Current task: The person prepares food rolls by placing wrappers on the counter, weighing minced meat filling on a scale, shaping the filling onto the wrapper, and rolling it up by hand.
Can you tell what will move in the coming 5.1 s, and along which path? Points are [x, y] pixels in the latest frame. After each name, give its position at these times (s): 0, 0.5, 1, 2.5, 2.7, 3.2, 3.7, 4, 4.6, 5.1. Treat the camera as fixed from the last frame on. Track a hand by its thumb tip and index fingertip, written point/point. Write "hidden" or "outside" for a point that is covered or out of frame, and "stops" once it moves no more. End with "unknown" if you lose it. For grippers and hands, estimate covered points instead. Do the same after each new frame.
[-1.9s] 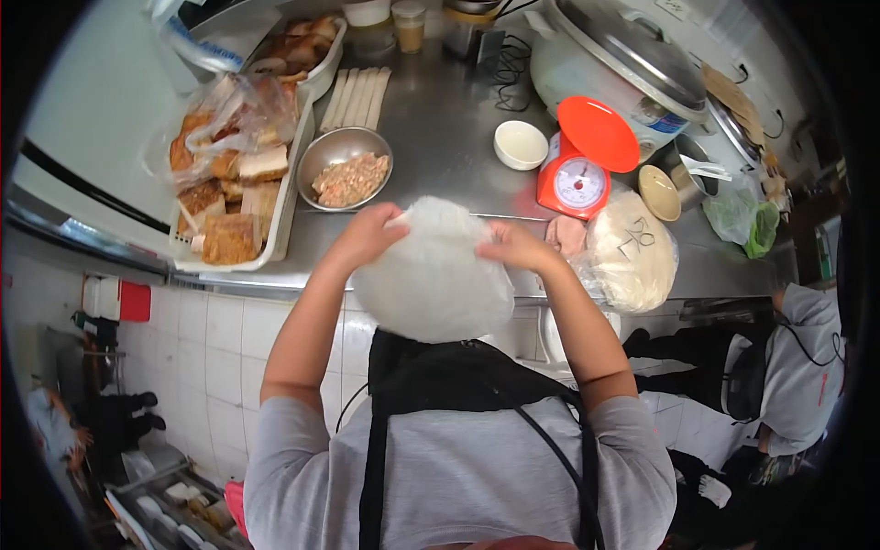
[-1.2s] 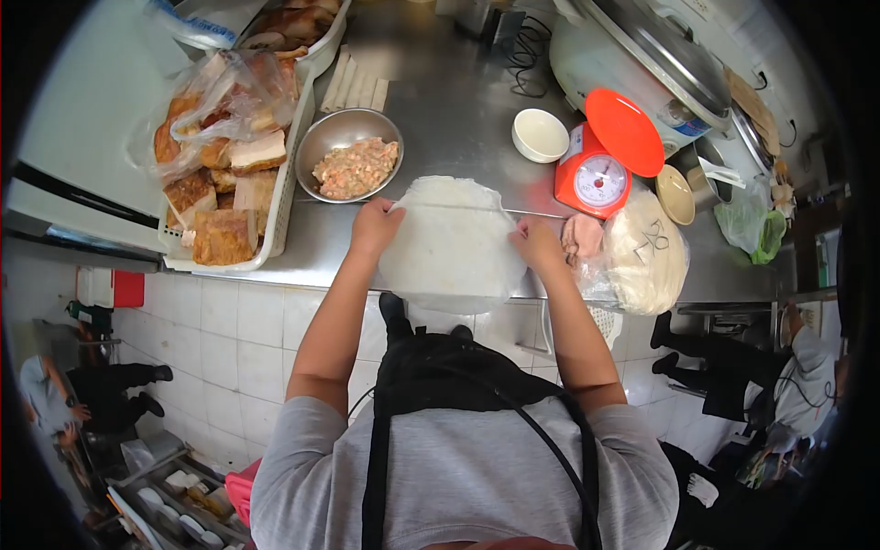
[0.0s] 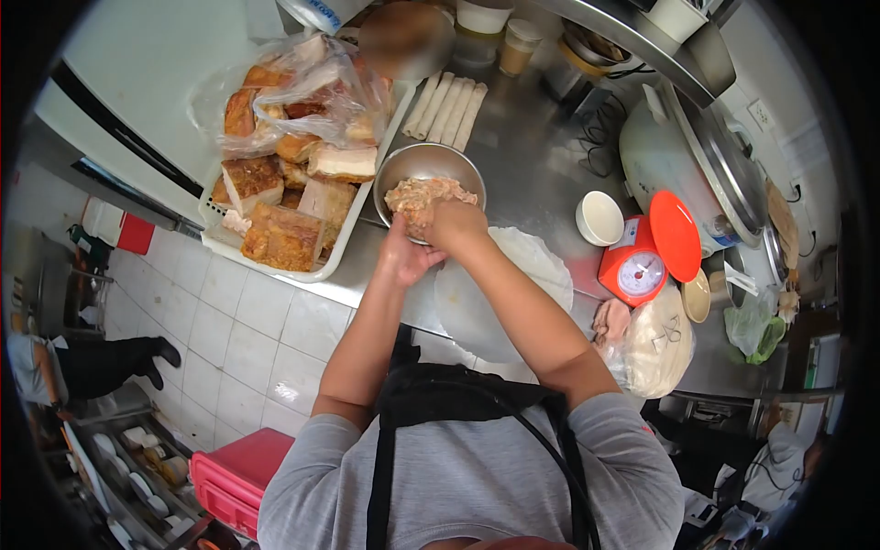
portion of minced meat filling: [437, 213] [459, 190] [690, 234] [681, 242] [673, 234] [676, 239] [676, 239] [676, 239] [676, 239] [671, 232]
left hand: [398, 211]/[428, 212] [392, 211]/[433, 223] [389, 218]/[414, 227] [395, 221]/[412, 229] [396, 222]/[415, 231] [396, 222]/[414, 231] [396, 220]/[415, 233] [396, 220]/[419, 236] stops
right hand: [419, 228]/[440, 218] [458, 178]/[448, 170] [677, 225]/[678, 230] [679, 245]/[684, 238] [673, 234]/[679, 228] [707, 230]/[701, 232] [718, 243]/[710, 245] [726, 231]/[716, 230] [498, 193]/[493, 191] [662, 245]/[679, 214]

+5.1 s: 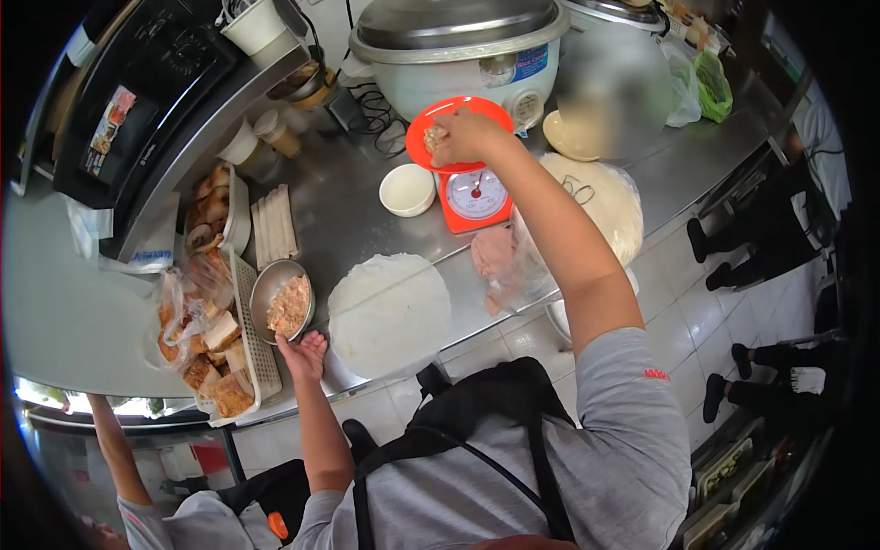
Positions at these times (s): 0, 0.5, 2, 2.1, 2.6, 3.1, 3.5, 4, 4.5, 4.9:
portion of minced meat filling: [440, 140] [434, 140] [375, 322] [377, 318] [376, 320] [378, 321] [390, 314] [396, 311] stops
left hand: [272, 335]/[306, 331] [277, 337]/[301, 330] [376, 334]/[361, 307] [377, 332]/[363, 304] [369, 327]/[360, 307] [373, 332]/[363, 308] [388, 321]/[385, 307] [396, 320]/[390, 304] stops
right hand: [440, 160]/[438, 116] [426, 129]/[421, 136] [390, 330]/[379, 309] [391, 330]/[378, 307] [373, 323]/[371, 310] [386, 331]/[380, 313] [394, 321]/[390, 306] [403, 321]/[395, 305] stops

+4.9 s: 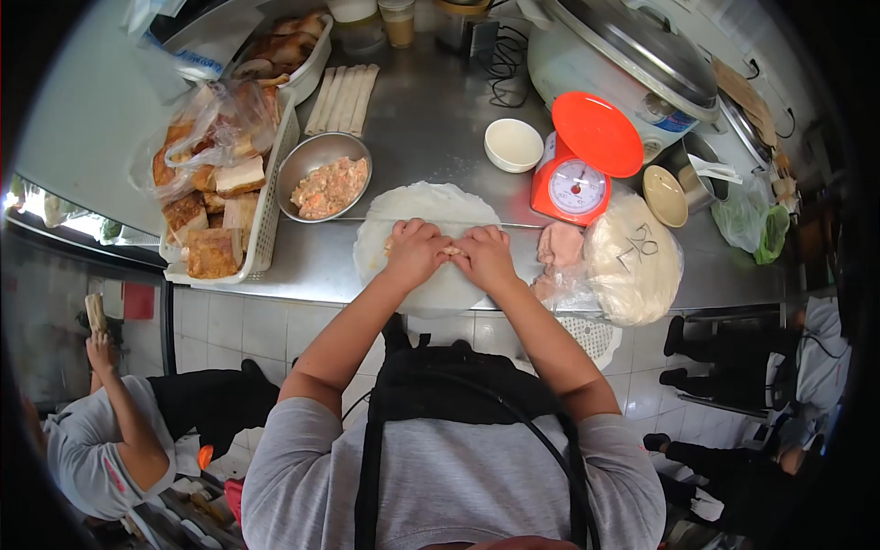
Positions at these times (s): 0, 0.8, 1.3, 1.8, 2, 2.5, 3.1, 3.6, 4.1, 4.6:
portion of minced meat filling: [448, 250] [445, 252] [446, 250] [439, 250] [443, 251] [425, 247] [414, 250] stops
left hand: [447, 259]/[450, 243] [466, 262]/[473, 244] [473, 262]/[478, 246] [479, 264]/[482, 251] [458, 263]/[464, 246] [419, 255]/[421, 234] [396, 256]/[398, 230] [382, 258]/[388, 232] [371, 252]/[373, 232] [368, 249]/[370, 234]
right hand: [455, 262]/[457, 246] [476, 262]/[478, 251] [483, 258]/[488, 245] [485, 264]/[488, 251] [483, 267]/[486, 249] [428, 260]/[429, 242] [404, 255]/[408, 237] [393, 255]/[393, 241] [383, 251]/[384, 235] [376, 251]/[378, 238]

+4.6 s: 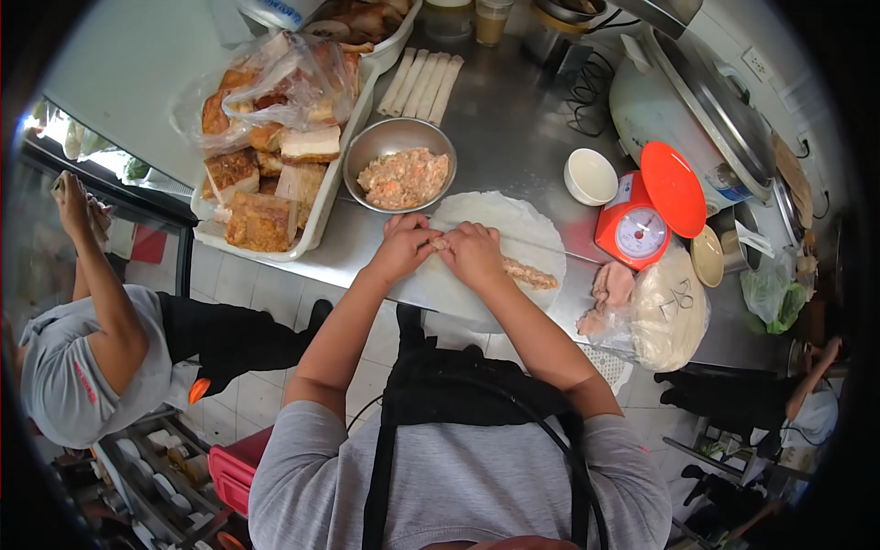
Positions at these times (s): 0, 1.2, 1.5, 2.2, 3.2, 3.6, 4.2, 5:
round white spring roll wrapper: [488, 260] [493, 262] [499, 240] [510, 235] [524, 241] [501, 230] [499, 231] [515, 242]
left hand: [432, 250]/[438, 235] [464, 314]/[475, 307] [486, 252]/[486, 247] [496, 230]/[484, 217] [495, 232]/[489, 203] [144, 114]/[118, 108] [63, 129]/[59, 122] [488, 209]/[485, 202]
right hand: [441, 255]/[446, 241] [485, 317]/[498, 278] [542, 276]/[544, 266] [496, 264]/[497, 251] [478, 263]/[480, 249] [482, 258]/[487, 246] [472, 262]/[481, 246] [452, 263]/[461, 244]

